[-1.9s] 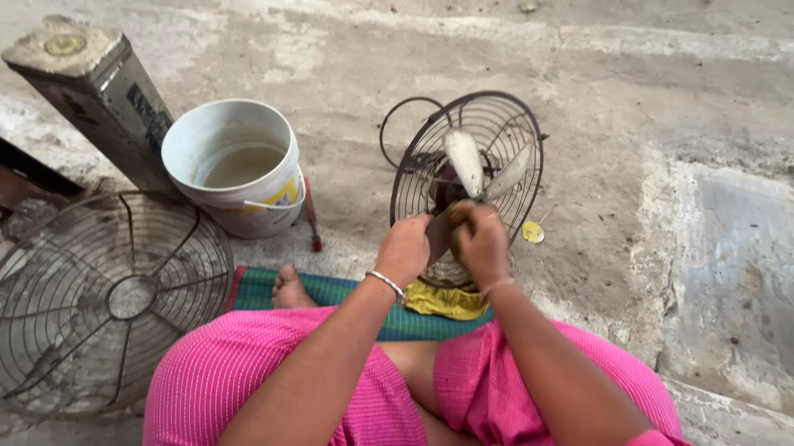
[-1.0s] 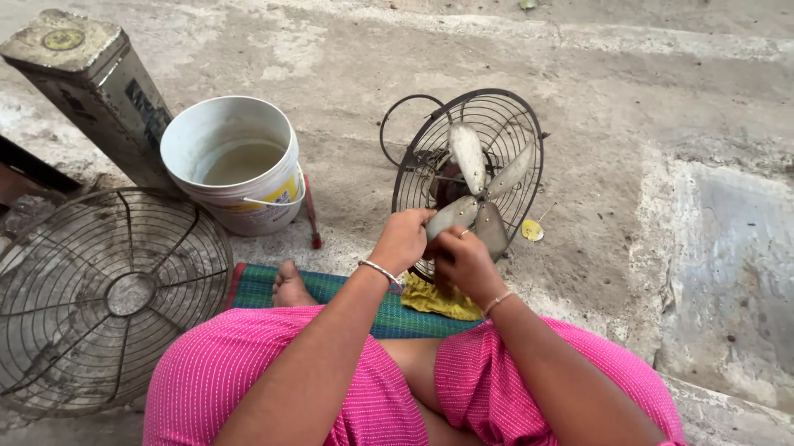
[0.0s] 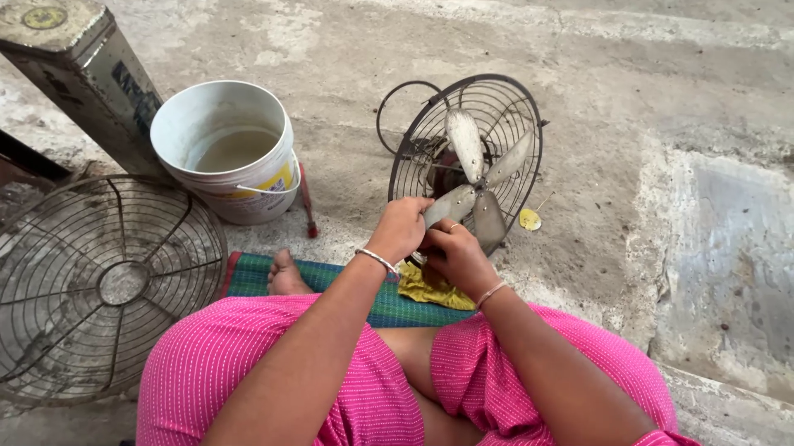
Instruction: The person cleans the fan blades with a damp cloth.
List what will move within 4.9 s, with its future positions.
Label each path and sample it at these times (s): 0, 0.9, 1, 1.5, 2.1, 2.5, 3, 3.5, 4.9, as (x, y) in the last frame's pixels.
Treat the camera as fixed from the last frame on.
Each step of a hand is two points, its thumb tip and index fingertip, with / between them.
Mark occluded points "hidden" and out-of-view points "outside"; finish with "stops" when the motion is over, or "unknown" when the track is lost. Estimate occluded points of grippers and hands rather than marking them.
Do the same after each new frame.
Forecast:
damp mustard-yellow rag: (433, 261) (462, 250) (450, 265) (453, 246) (434, 264) (433, 261) (438, 254) (466, 224) (458, 238)
right hand: (430, 258)/(426, 242) (460, 238)/(458, 228) (449, 250)/(450, 234) (457, 226)/(457, 218) (437, 248)/(436, 231) (428, 265)/(428, 249) (429, 238)/(434, 225) (471, 205)/(474, 193) (459, 227)/(462, 218)

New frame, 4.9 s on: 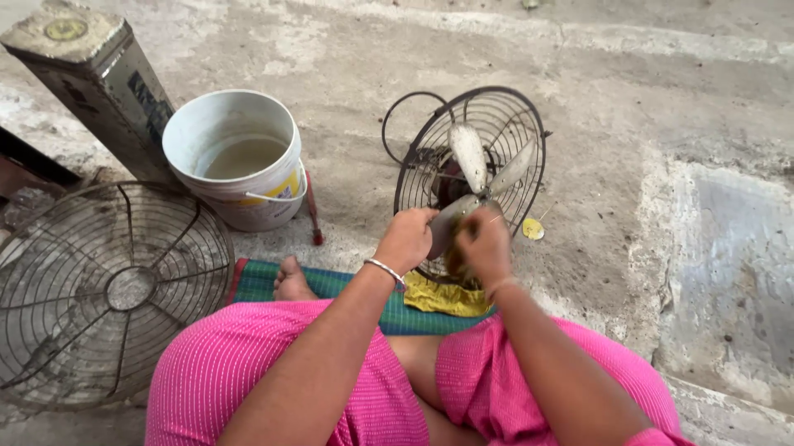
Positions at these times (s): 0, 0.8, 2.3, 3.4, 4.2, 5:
damp mustard-yellow rag: (460, 245) (444, 255) (440, 250) (472, 248) (486, 228) (481, 233)
right hand: (461, 234)/(465, 225) (447, 246)/(451, 234) (446, 228)/(443, 216) (478, 226)/(478, 216) (499, 201)/(499, 191) (491, 216)/(487, 201)

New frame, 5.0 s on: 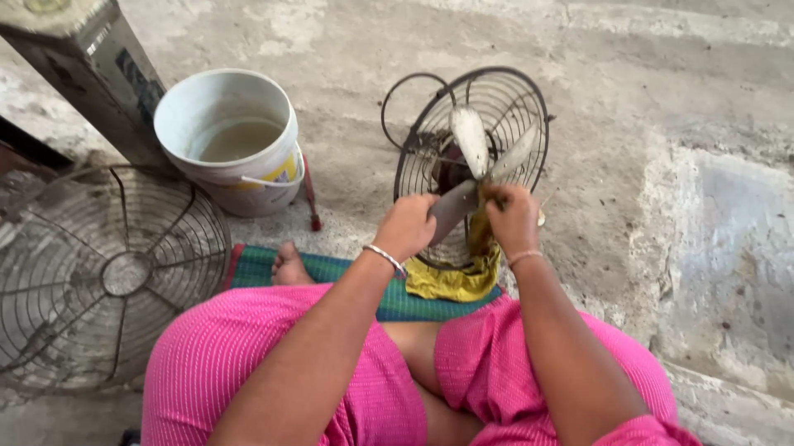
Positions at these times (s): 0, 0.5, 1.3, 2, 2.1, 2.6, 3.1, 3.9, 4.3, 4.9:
damp mustard-yellow rag: (481, 223) (483, 230) (480, 227) (473, 225) (466, 222) (459, 237) (477, 229) (473, 229) (468, 232) (444, 244)
left hand: (430, 216)/(439, 203) (436, 254)/(435, 248) (432, 202)/(422, 160) (416, 222)/(419, 203) (416, 227)/(422, 207) (415, 234)/(428, 201) (419, 228)/(433, 201) stops
right hand: (492, 206)/(488, 191) (491, 209)/(487, 196) (489, 208)/(483, 193) (478, 207)/(479, 189) (469, 212)/(470, 195) (466, 220)/(463, 203) (485, 213)/(486, 195) (476, 213)/(479, 203) (466, 220)/(470, 211) (446, 236)/(450, 222)

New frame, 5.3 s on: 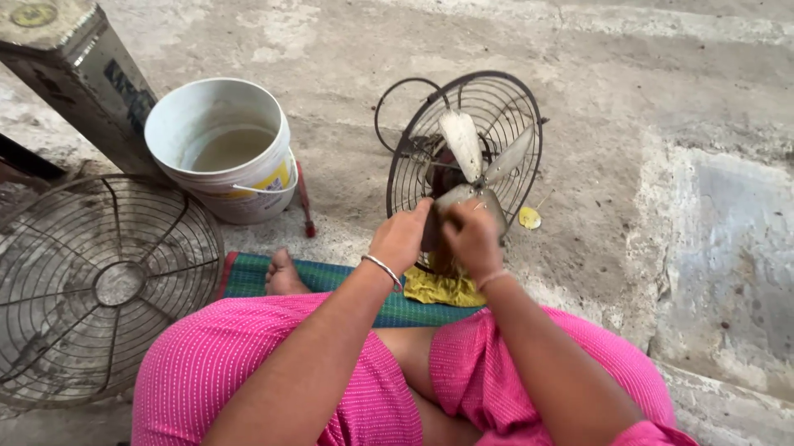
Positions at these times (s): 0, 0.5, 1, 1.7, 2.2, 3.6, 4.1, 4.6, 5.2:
damp mustard-yellow rag: (443, 243) (469, 225) (456, 215) (470, 226) (457, 233) (462, 228) (472, 230) (462, 230) (430, 244)
right hand: (446, 222)/(447, 213) (476, 199)/(477, 187) (459, 210)/(449, 193) (475, 209)/(471, 188) (459, 225)/(453, 208) (463, 206)/(461, 190) (480, 201)/(485, 189) (466, 208)/(464, 189) (434, 240)/(427, 227)

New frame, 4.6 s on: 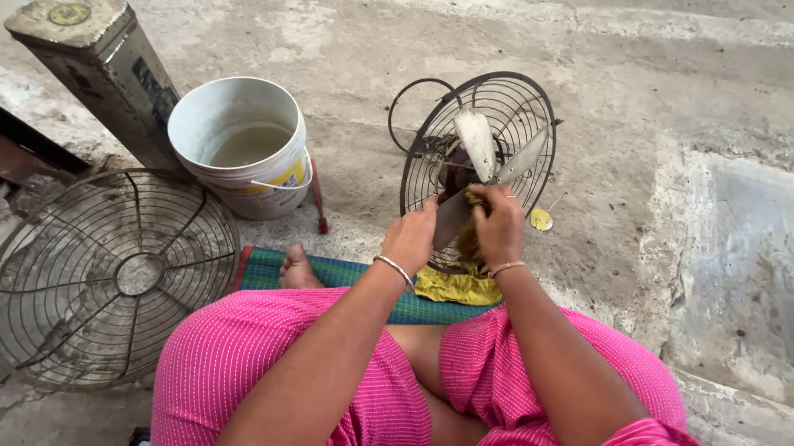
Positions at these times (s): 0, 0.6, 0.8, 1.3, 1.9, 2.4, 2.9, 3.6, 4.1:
damp mustard-yellow rag: (471, 229) (439, 242) (455, 227) (445, 254) (438, 228) (439, 231) (474, 235) (437, 223) (479, 231)
left hand: (425, 232)/(434, 196) (423, 225)/(431, 198) (428, 223)/(438, 201) (429, 232)/(439, 200) (426, 177)/(449, 197) (419, 173)/(446, 198) (427, 180)/(442, 200) (429, 188)/(445, 209) (434, 183)/(444, 198)
right hand: (476, 207)/(474, 188) (443, 238)/(437, 225) (460, 218)/(456, 204) (441, 253)/(436, 236) (447, 225)/(439, 207) (447, 220)/(438, 202) (483, 213)/(479, 201) (451, 222)/(435, 207) (488, 212)/(490, 195)

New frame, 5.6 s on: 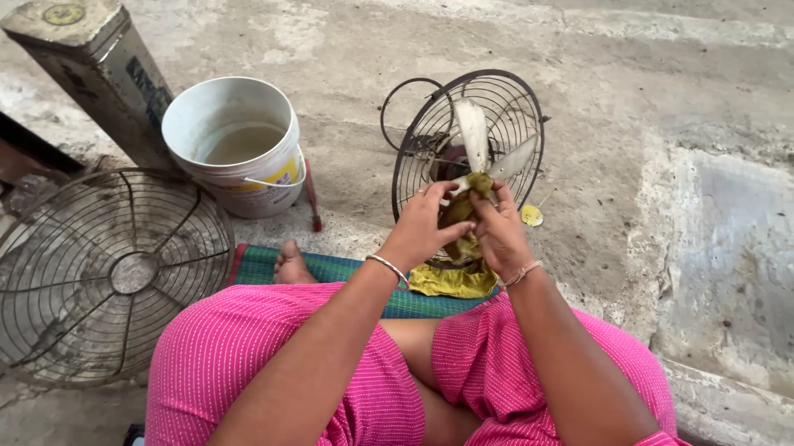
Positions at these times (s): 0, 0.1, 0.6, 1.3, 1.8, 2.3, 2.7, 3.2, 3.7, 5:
damp mustard-yellow rag: (464, 204) (467, 202) (464, 220) (482, 227) (487, 225) (473, 200) (473, 203) (473, 216) (468, 225) (452, 209)
left hand: (468, 222)/(454, 186) (460, 228)/(450, 195) (442, 202)/(444, 202) (441, 213)/(432, 190) (439, 199)/(437, 178) (429, 213)/(420, 192) (419, 221)/(427, 208) stops
right hand: (478, 194)/(483, 181) (489, 184)/(486, 171) (502, 182)/(501, 176) (487, 199)/(487, 190) (492, 199)/(503, 184) (460, 204)/(473, 182) (469, 202)/(481, 183) (478, 202)/(476, 181) (476, 201)/(471, 182) (455, 210)/(447, 195)

